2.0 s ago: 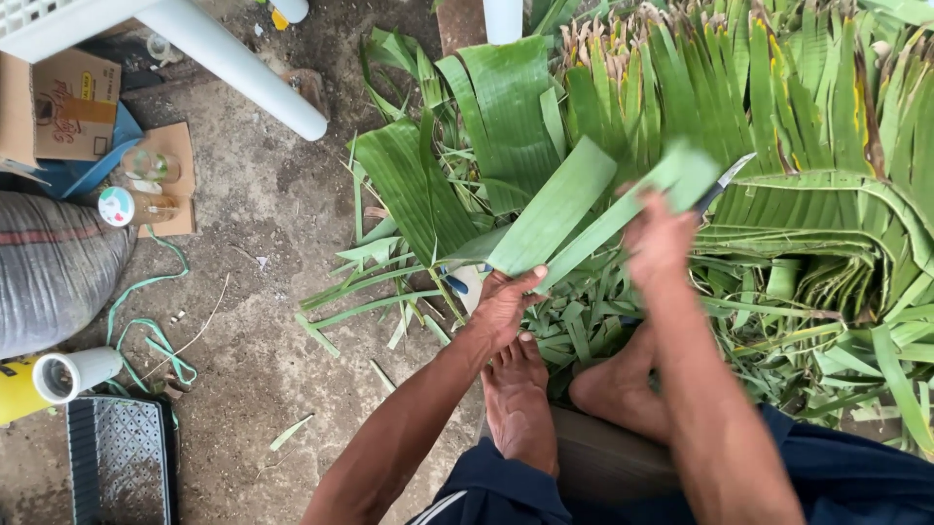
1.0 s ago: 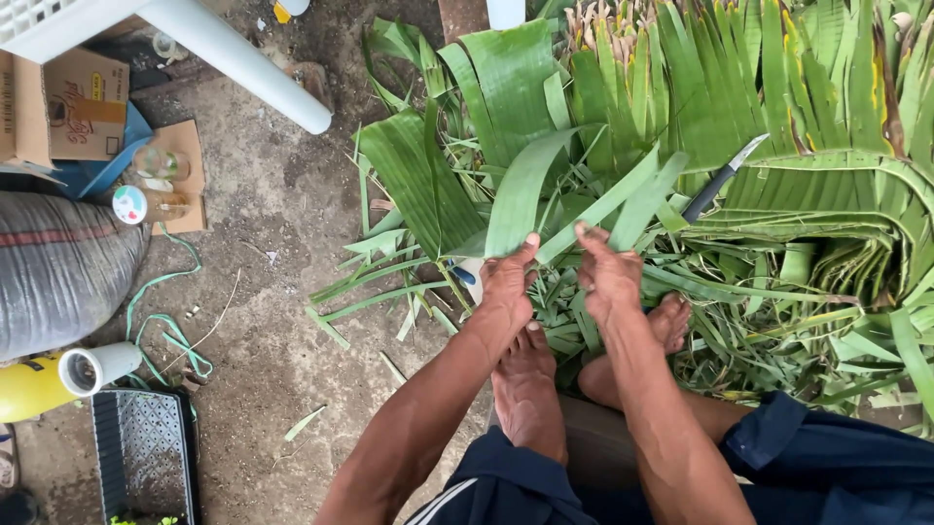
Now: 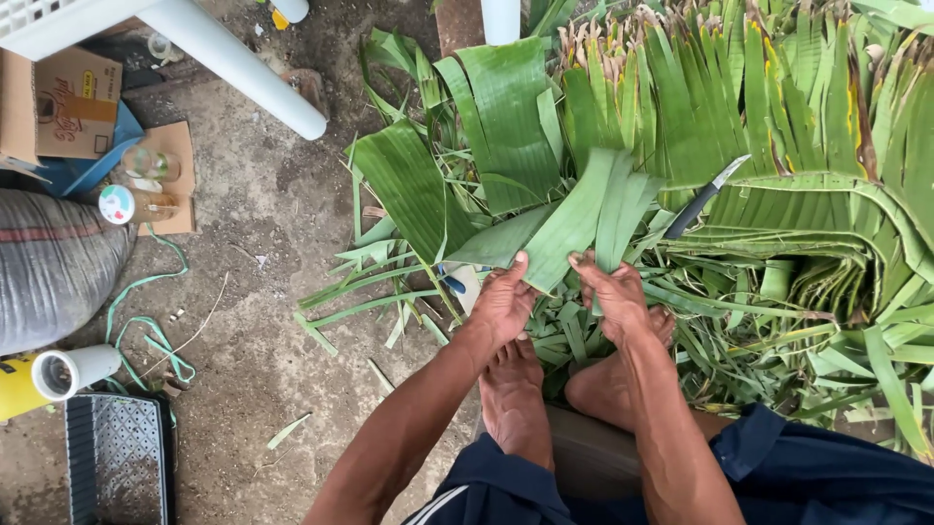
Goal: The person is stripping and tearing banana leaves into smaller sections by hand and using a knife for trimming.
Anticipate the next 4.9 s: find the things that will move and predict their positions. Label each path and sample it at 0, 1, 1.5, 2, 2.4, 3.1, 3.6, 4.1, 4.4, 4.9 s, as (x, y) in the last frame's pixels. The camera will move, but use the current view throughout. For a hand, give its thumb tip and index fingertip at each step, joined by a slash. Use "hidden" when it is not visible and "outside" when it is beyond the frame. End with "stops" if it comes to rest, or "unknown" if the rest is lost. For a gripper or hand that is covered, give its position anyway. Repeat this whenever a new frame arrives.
wide banana leaf section: (566, 226) (555, 194) (564, 197) (574, 202) (579, 209) (578, 212) (587, 215) (542, 193) (541, 207) (542, 201)
bunch of narrow banana leaf strips: (620, 216) (701, 213) (656, 250) (628, 204) (631, 205) (628, 205) (684, 182) (694, 210) (631, 214) (659, 211)
left hand: (526, 260)/(521, 272) (489, 224)/(510, 223) (513, 231)/(525, 230) (530, 250)/(536, 245) (539, 257)/(542, 254) (545, 258)/(544, 254) (534, 263)/(532, 255) (521, 244)/(523, 237) (518, 246)/(530, 242) (528, 248)/(531, 255)
right hand: (573, 263)/(582, 267) (657, 241)/(635, 250) (624, 239)/(593, 244) (568, 240)/(578, 240) (572, 245)/(583, 247) (570, 249)/(580, 251) (627, 201)/(642, 205) (622, 214)/(627, 216) (573, 232)/(584, 234) (633, 227)/(628, 227)

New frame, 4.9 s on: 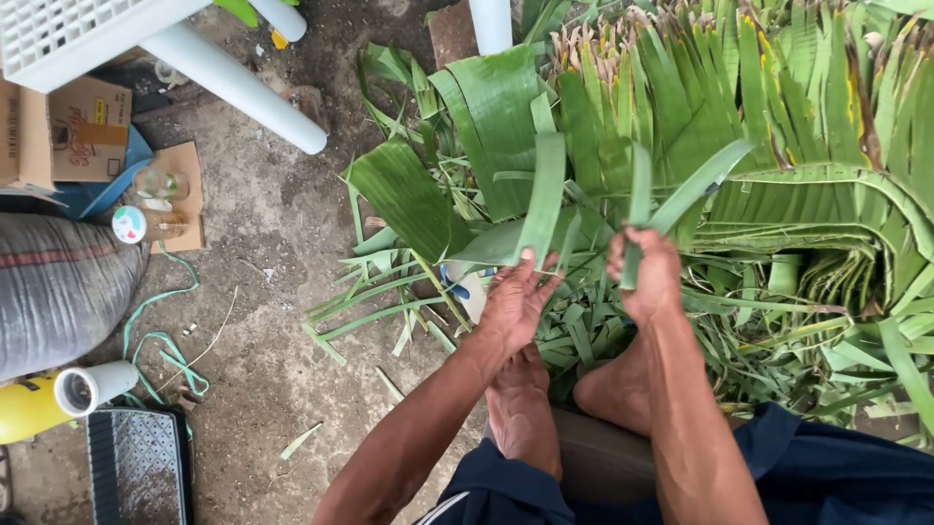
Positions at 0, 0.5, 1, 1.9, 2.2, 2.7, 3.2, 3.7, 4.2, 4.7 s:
wide banana leaf section: (540, 207) (543, 234) (551, 237) (560, 215) (559, 229) (531, 218) (515, 184) (526, 195) (507, 153) (463, 76)
bunch of narrow banana leaf strips: (657, 211) (595, 225) (606, 222) (852, 184) (618, 220) (700, 226) (677, 207) (628, 203) (769, 198) (739, 205)
left hand: (527, 254)/(531, 261) (538, 266)/(533, 281) (541, 268)/(529, 285) (528, 253)/(523, 258) (534, 258)/(534, 267) (523, 233)/(525, 234) (517, 225)/(518, 228) (527, 250)/(528, 252) (425, 182)/(437, 165) (370, 123)/(393, 77)
right hand: (632, 229)/(627, 229) (555, 262)/(565, 274) (563, 267)/(567, 264) (779, 155)/(795, 176) (568, 240)/(584, 257) (646, 228)/(662, 232) (645, 218)/(629, 221) (571, 237)/(583, 252) (723, 208)/(728, 212) (682, 235)/(687, 239)

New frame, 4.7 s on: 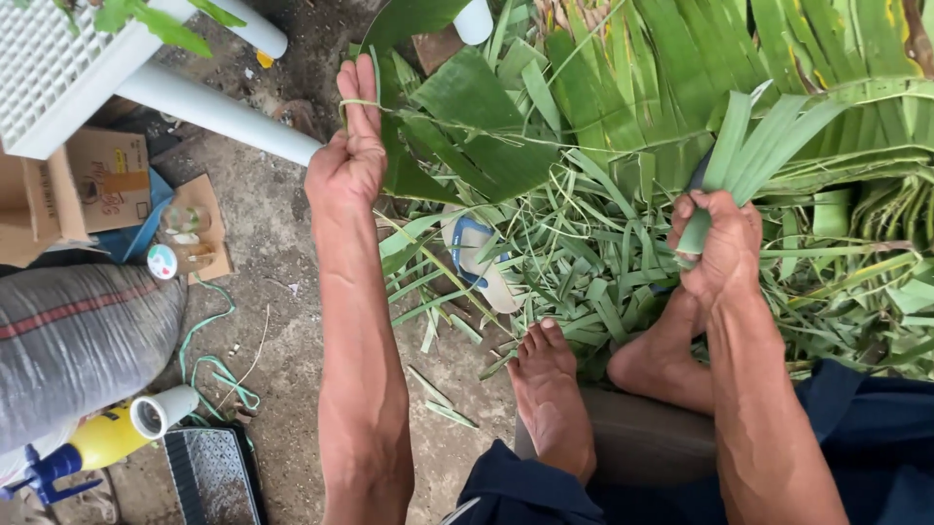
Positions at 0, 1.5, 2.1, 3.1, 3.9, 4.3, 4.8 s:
wide banana leaf section: (430, 66) (604, 177) (533, 158) (566, 166) (562, 174) (522, 187) (525, 182)
bunch of narrow banana leaf strips: (752, 153) (695, 183) (666, 188) (650, 173) (892, 97) (528, 105) (282, 458)
left hand: (345, 132)/(359, 81) (570, 228)/(581, 225) (524, 213)/(522, 225) (549, 223)/(543, 256) (537, 230)/(535, 248) (531, 265)/(525, 279) (517, 226)/(513, 252)
right hand: (692, 195)/(697, 199) (642, 214)/(645, 227) (621, 197)/(597, 212) (589, 215)/(602, 224) (881, 81)/(881, 73) (568, 362)/(554, 359) (756, 253)/(752, 254)

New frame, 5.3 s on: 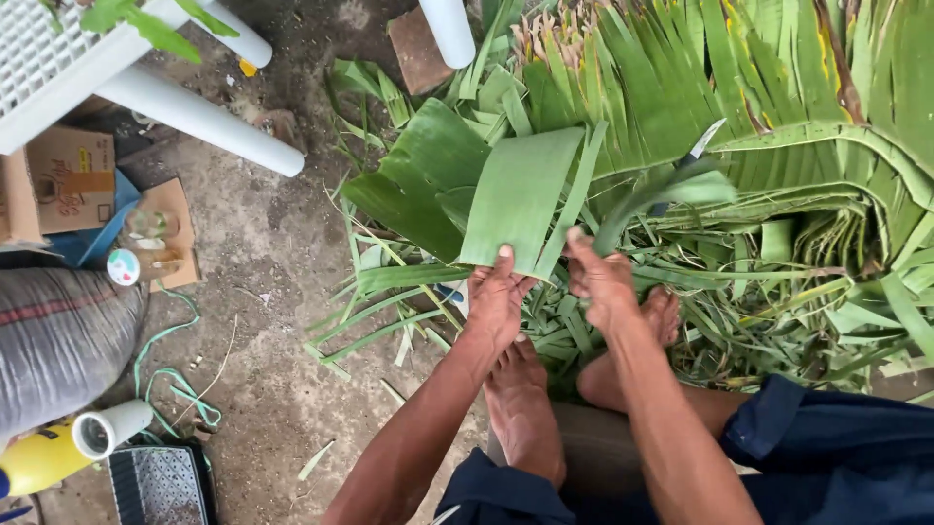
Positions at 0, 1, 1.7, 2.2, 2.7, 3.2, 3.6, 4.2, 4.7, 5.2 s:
wide banana leaf section: (522, 197) (470, 196) (516, 193) (559, 205) (526, 185) (544, 199) (549, 201) (553, 204) (566, 200) (502, 194)
bunch of narrow banana leaf strips: (649, 201) (804, 173) (622, 212) (612, 216) (630, 242) (621, 207) (622, 211) (620, 211) (709, 144) (722, 166)
left hand: (502, 252)/(501, 262) (463, 245)/(472, 250) (510, 249)/(509, 266) (523, 262)/(532, 261) (505, 244)/(514, 245) (513, 254)/(518, 255) (518, 260)/(525, 261) (518, 267)/(524, 264) (512, 262)/(517, 257) (492, 252)/(500, 249)
right hand: (572, 228)/(569, 248) (722, 196)/(716, 204) (592, 232)/(576, 243) (563, 253)/(575, 269) (602, 239)/(568, 278) (562, 252)/(569, 255) (560, 256)/(573, 262) (564, 258)/(577, 267) (650, 162)/(678, 165) (621, 178)/(609, 200)

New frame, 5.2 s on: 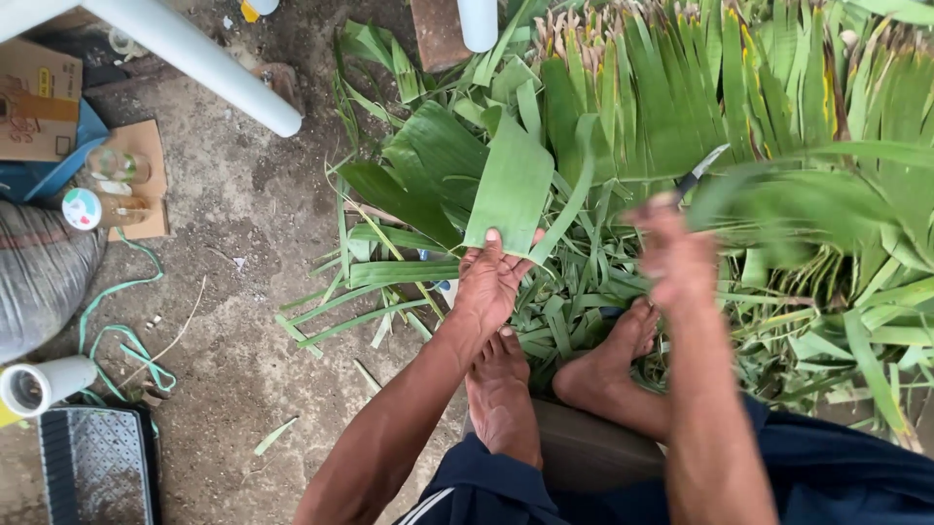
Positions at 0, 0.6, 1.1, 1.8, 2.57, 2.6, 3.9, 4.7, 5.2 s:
wide banana leaf section: (511, 187) (524, 178) (468, 179) (499, 190) (529, 207) (529, 208) (532, 202) (529, 202) (537, 206)
bunch of narrow banana leaf strips: (744, 187) (716, 184) (806, 211) (609, 217) (613, 220) (613, 221) (645, 205) (664, 246) (629, 217)
left hand: (493, 243)/(500, 242) (501, 230)/(509, 226) (460, 226)/(462, 233) (482, 242)/(495, 248) (508, 250)/(518, 255) (510, 250)/(520, 256) (508, 253)/(519, 255) (499, 252)/(509, 255) (506, 255)/(507, 263)
right hand: (644, 186)/(627, 206) (656, 198)/(658, 212) (752, 219)/(755, 234) (563, 254)/(547, 246) (600, 233)/(563, 239) (600, 232)/(564, 239) (614, 232)/(597, 244) (624, 243)/(604, 259) (580, 237)/(572, 266)

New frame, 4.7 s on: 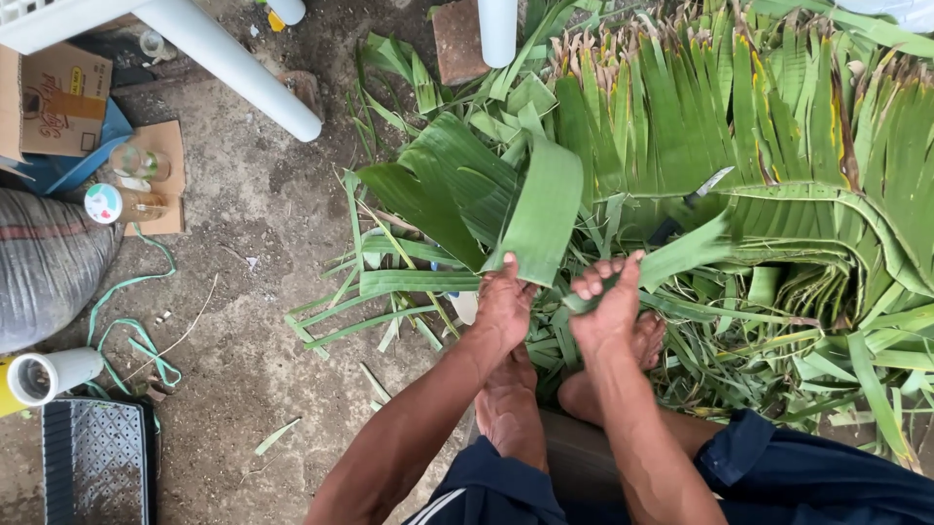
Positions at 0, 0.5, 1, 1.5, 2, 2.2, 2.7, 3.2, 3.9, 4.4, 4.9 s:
wide banana leaf section: (541, 211) (549, 216) (562, 219) (564, 221) (565, 210) (566, 226) (558, 202) (555, 217) (557, 210) (566, 215) (576, 219)
bunch of narrow banana leaf strips: (674, 258) (641, 229) (619, 222) (620, 222) (607, 220) (619, 225) (933, 214) (624, 223) (654, 219) (620, 228) (624, 228)
left hand: (510, 259)/(519, 262) (517, 263)/(517, 270) (526, 262)/(526, 270) (531, 263)/(526, 281) (525, 262)/(515, 282) (532, 260)/(517, 278) (521, 261)/(514, 276) (519, 263)/(520, 272) (527, 259)/(524, 268) (529, 265)/(527, 270) (538, 271)/(537, 268)
right hand: (635, 254)/(615, 268) (592, 246)/(584, 274) (567, 266)/(577, 277) (570, 268)/(579, 277) (563, 271)/(567, 282) (568, 267)/(573, 273) (909, 164)/(903, 177) (569, 258)/(578, 275) (613, 263)/(612, 257) (570, 260)/(567, 276) (566, 269)/(573, 270)

